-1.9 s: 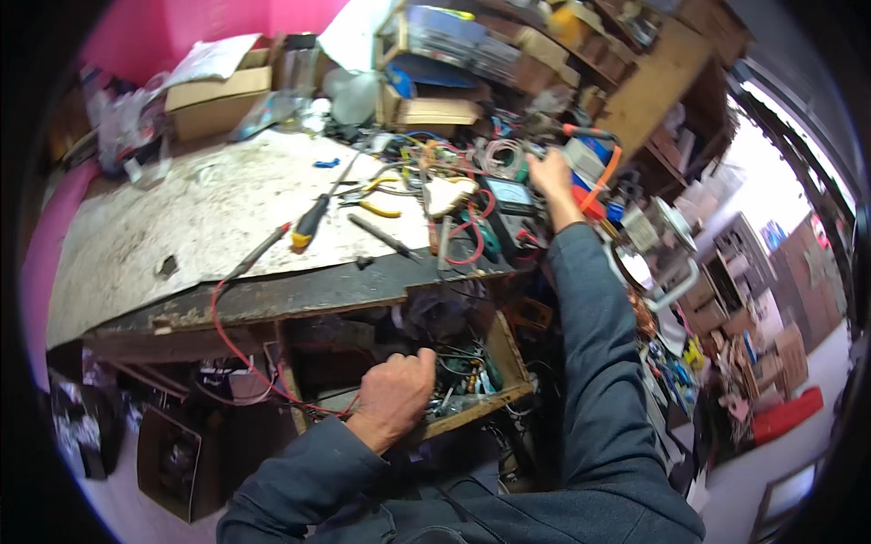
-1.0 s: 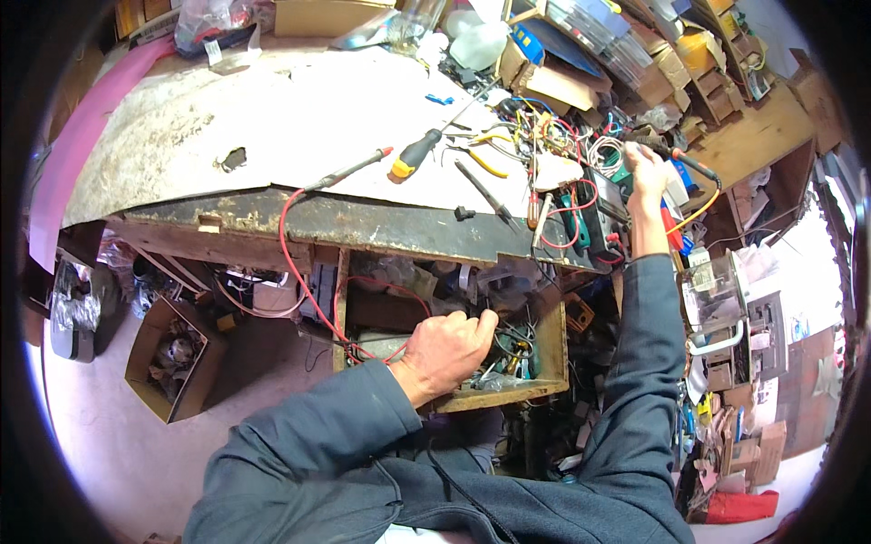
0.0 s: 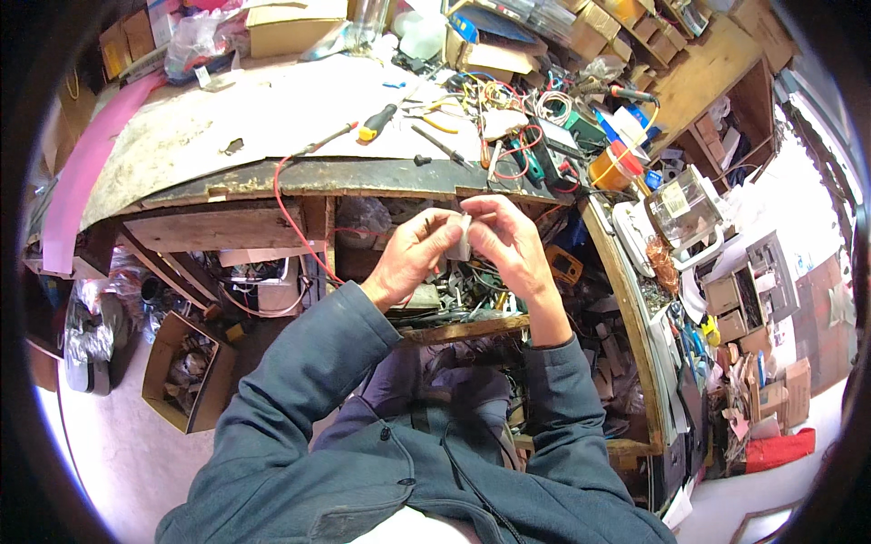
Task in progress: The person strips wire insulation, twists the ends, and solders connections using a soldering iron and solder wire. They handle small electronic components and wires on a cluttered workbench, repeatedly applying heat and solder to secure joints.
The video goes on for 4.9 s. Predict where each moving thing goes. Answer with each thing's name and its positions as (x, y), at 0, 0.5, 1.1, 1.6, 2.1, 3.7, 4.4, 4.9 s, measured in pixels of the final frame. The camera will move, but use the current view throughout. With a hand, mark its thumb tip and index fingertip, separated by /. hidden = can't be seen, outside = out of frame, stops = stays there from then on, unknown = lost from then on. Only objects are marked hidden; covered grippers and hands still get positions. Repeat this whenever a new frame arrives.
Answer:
small round flux tin: (457, 239) (442, 236) (430, 225) (429, 210) (392, 183) (385, 150) stops
round white tin lid: (465, 237) (450, 232) (455, 201) (458, 179) hidden hidden hidden hidden
black test probe: (440, 146) (440, 146) (440, 146) (440, 146) (440, 146) (465, 208) (471, 254) (473, 260)
left hand: (457, 225)/(462, 222) (465, 246)/(452, 212) (446, 231)/(435, 200) (444, 231)/(411, 194) (415, 196)/(373, 169) (422, 206)/(419, 197) (448, 242)/(450, 241) (451, 248)/(453, 252)
right hand: (466, 227)/(465, 209) (462, 211)/(459, 218) (450, 194)/(441, 207) (464, 153)/(460, 163) (460, 121)/(471, 104) (477, 223)/(478, 212) (486, 264)/(486, 251) (486, 268)/(481, 254)

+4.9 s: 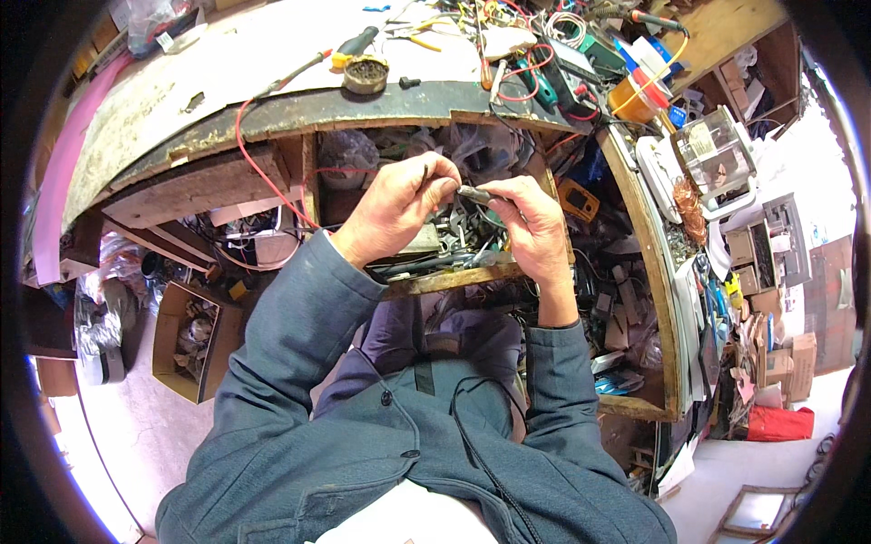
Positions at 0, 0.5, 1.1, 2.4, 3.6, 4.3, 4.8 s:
left hand: (450, 183)/(452, 188) (447, 180)/(448, 181) (439, 163)/(448, 158) (438, 160)/(429, 179) (449, 193)/(452, 188) (442, 184)/(444, 179) (444, 188)/(442, 186)
right hand: (493, 205)/(486, 190) (494, 205)/(492, 189) (490, 202)/(494, 186) (501, 208)/(506, 193) (497, 216)/(501, 202) (507, 217)/(509, 205) (499, 219)/(500, 209)

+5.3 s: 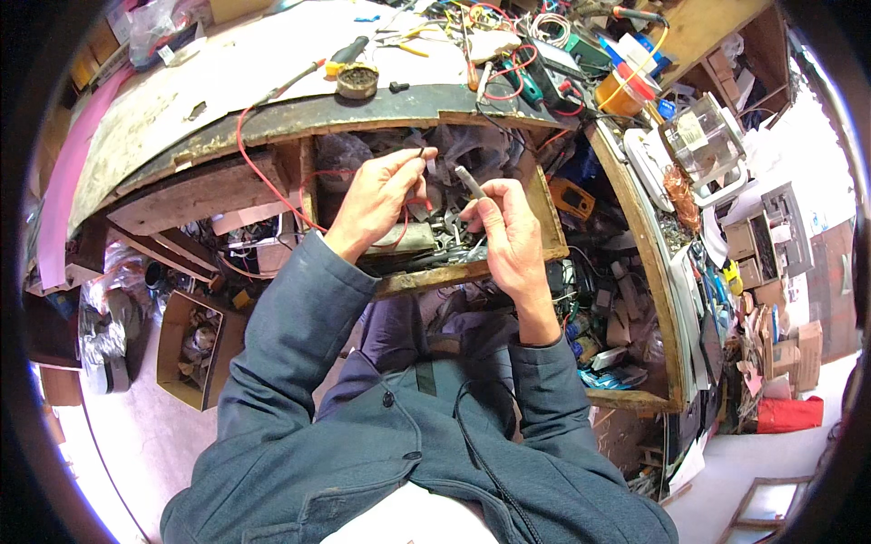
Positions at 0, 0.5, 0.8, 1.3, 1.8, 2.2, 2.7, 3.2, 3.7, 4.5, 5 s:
black test probe: (471, 185) (449, 188) (441, 187) (437, 196) (441, 209) (438, 209) (440, 222) (441, 229) (447, 240) (442, 243) (440, 246)
left hand: (421, 165)/(435, 157) (425, 170)/(436, 164) (426, 173)/(435, 167) (435, 184)/(438, 176) (434, 196)/(439, 190) (434, 197)/(438, 189) (435, 195)/(441, 193) (438, 200)/(446, 192) (451, 216)/(452, 204) (449, 222)/(449, 208) (447, 224)/(446, 209)
right hand: (481, 200)/(478, 195) (455, 206)/(458, 199) (445, 206)/(449, 201) (439, 212)/(443, 208) (439, 222)/(447, 217) (437, 225)/(442, 218) (471, 198)/(464, 186) (465, 199)/(450, 184) (465, 199)/(479, 203) (476, 214)/(481, 205) (484, 210)/(479, 201)

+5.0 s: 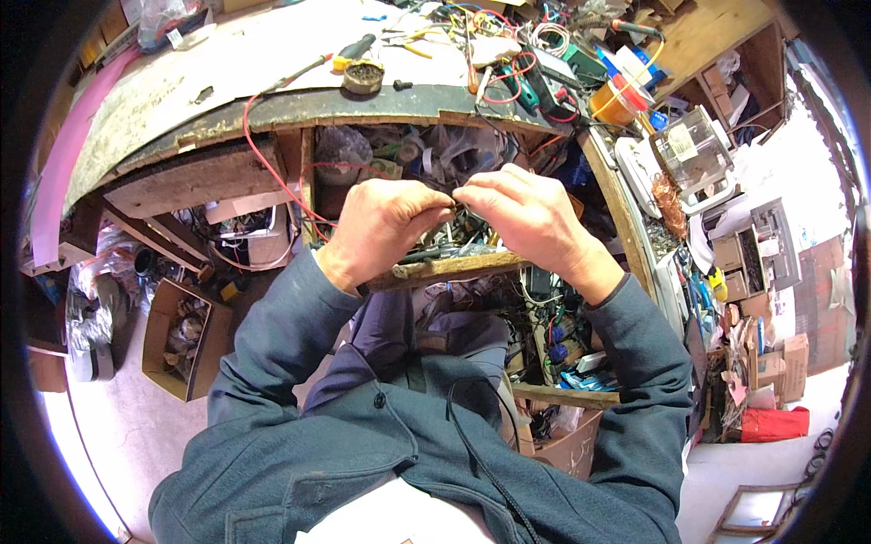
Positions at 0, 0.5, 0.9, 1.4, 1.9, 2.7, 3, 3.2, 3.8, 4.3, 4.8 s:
small round flux tin: (362, 78) (362, 78) (362, 78) (362, 78) (362, 78) (362, 78) (362, 78) (362, 78) (363, 73) (398, 141) (405, 170)
black test probe: (435, 239) (432, 241) (430, 242) hidden hidden (419, 190) (395, 175) (374, 178) (320, 176) hidden hidden
left hand: (443, 218)/(442, 204) (440, 222)/(443, 209) (437, 220)/(438, 205) (433, 216)/(437, 202) (433, 217)/(433, 204) (408, 176)/(407, 164) (384, 159)/(390, 148) (359, 153)/(366, 146) (316, 139)/(327, 127) (354, 155)/(360, 129) (376, 176)/(366, 166)
right hand: (479, 205)/(475, 196) (465, 203)/(472, 218) (470, 219)/(463, 201) (456, 193)/(468, 202) (452, 212)/(457, 201) (428, 197)/(436, 185) (402, 187)/(405, 177) (397, 128)/(419, 98) (349, 90)/(382, 35) (400, 166)/(429, 89) (412, 195)/(428, 122)

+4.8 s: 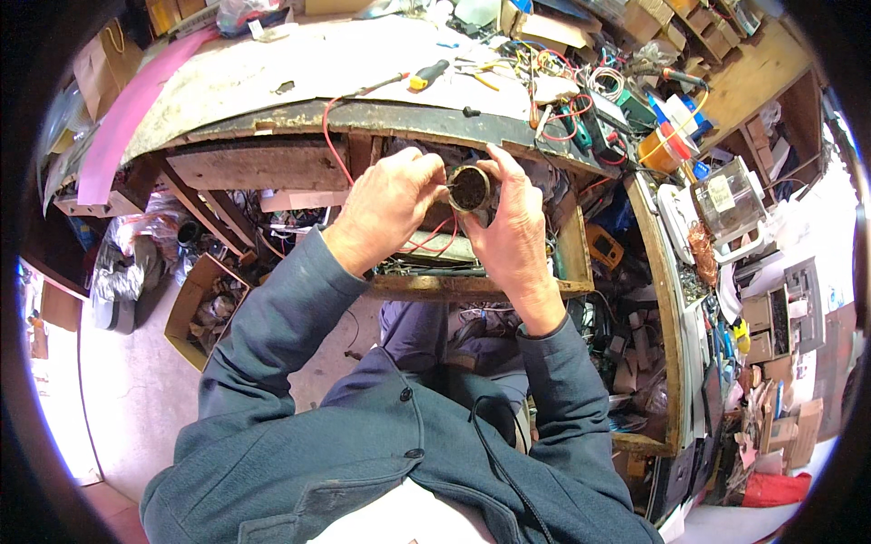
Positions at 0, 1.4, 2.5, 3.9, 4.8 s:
small round flux tin: (468, 188) (463, 199) (451, 203) (438, 96) (439, 100)
left hand: (440, 191)/(433, 180) (438, 197)/(426, 193) (438, 198)/(423, 194) (436, 195)/(433, 187) (484, 282)/(495, 264)
right hand: (469, 213)/(494, 148) (473, 220)/(479, 163) (466, 222)/(465, 169) (427, 109)/(452, 84) (592, 251)/(587, 252)

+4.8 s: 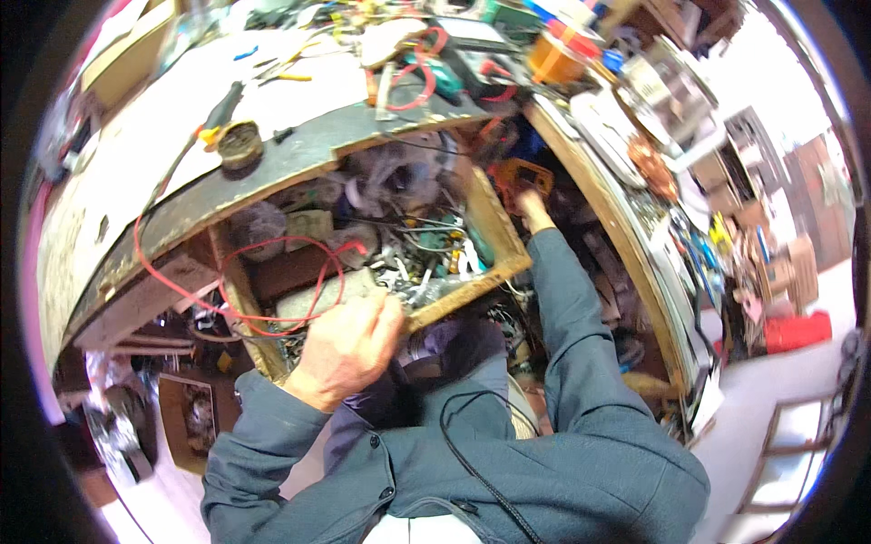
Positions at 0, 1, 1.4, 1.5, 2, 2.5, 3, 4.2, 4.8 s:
black test probe: hidden hidden hidden hidden hidden hidden (289, 255) (311, 260) (321, 246)
blue spool of solder wire: hidden hidden hidden hidden hidden (544, 214) (395, 265) (376, 297) (376, 297)
left hand: (392, 328)/(394, 303) (392, 336)/(393, 307) (390, 334)/(389, 307) (389, 334)/(388, 306) (386, 333)/(387, 307) (388, 325)/(386, 298) (288, 250)/(287, 250) (301, 230)/(301, 230) (312, 233)/(311, 237)
right hand: (511, 183)/(506, 185) (509, 198)/(502, 202) (508, 195)/(502, 200) (507, 192)/(500, 196) (515, 181)/(508, 184) (567, 208)/(551, 201) (412, 250)/(398, 229) (373, 289)/(370, 281) (397, 145)/(398, 146)

